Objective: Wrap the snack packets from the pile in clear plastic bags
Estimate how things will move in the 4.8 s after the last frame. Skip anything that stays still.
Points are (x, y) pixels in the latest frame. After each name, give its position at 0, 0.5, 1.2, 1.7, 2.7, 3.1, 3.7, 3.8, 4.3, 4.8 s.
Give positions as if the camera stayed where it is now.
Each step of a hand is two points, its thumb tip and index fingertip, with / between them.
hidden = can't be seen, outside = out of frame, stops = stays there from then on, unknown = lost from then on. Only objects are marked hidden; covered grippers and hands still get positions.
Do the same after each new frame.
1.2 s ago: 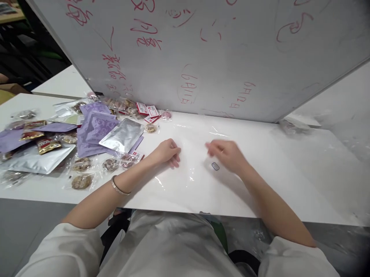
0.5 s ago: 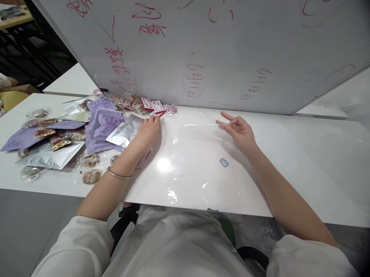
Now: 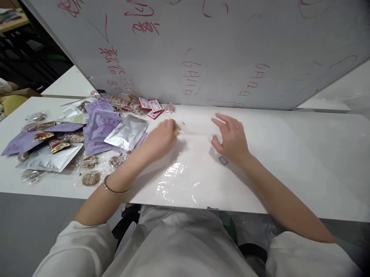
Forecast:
clear plastic bag: (192, 163) (189, 167) (189, 167) (189, 167) (198, 167) (199, 164) (201, 150) (199, 148) (204, 151) (204, 150)
round brown snack in clear wrapper: (178, 130) (201, 153) (202, 159) (203, 155) (206, 146) (206, 146) (206, 146) (206, 146) (206, 146) (201, 146)
small red and white packet with barcode: (143, 156) (143, 156) (143, 156) (143, 156) (143, 156) (197, 173) (196, 155) (195, 156) (199, 164) (202, 164)
left hand: (174, 133)/(175, 130) (156, 149)/(144, 145) (156, 145)/(155, 146) (205, 176)/(210, 170) (168, 166)/(179, 168) (173, 168)/(182, 170) (187, 157)/(186, 160) (188, 152)/(189, 155) (194, 161)/(192, 163) (194, 161)/(193, 164)
right hand: (215, 135)/(209, 121) (196, 157)/(193, 146) (206, 165)/(200, 153) (213, 166)/(203, 149) (232, 175)/(215, 175) (219, 177)/(212, 176) (223, 159)/(218, 134) (219, 156)/(214, 132) (219, 135)/(215, 138) (208, 147)/(207, 145)

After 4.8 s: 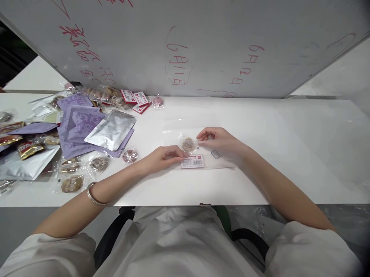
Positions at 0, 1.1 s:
round brown snack in clear wrapper: (188, 144) (200, 158)
right hand: (198, 142)/(198, 141) (204, 158)/(202, 155)

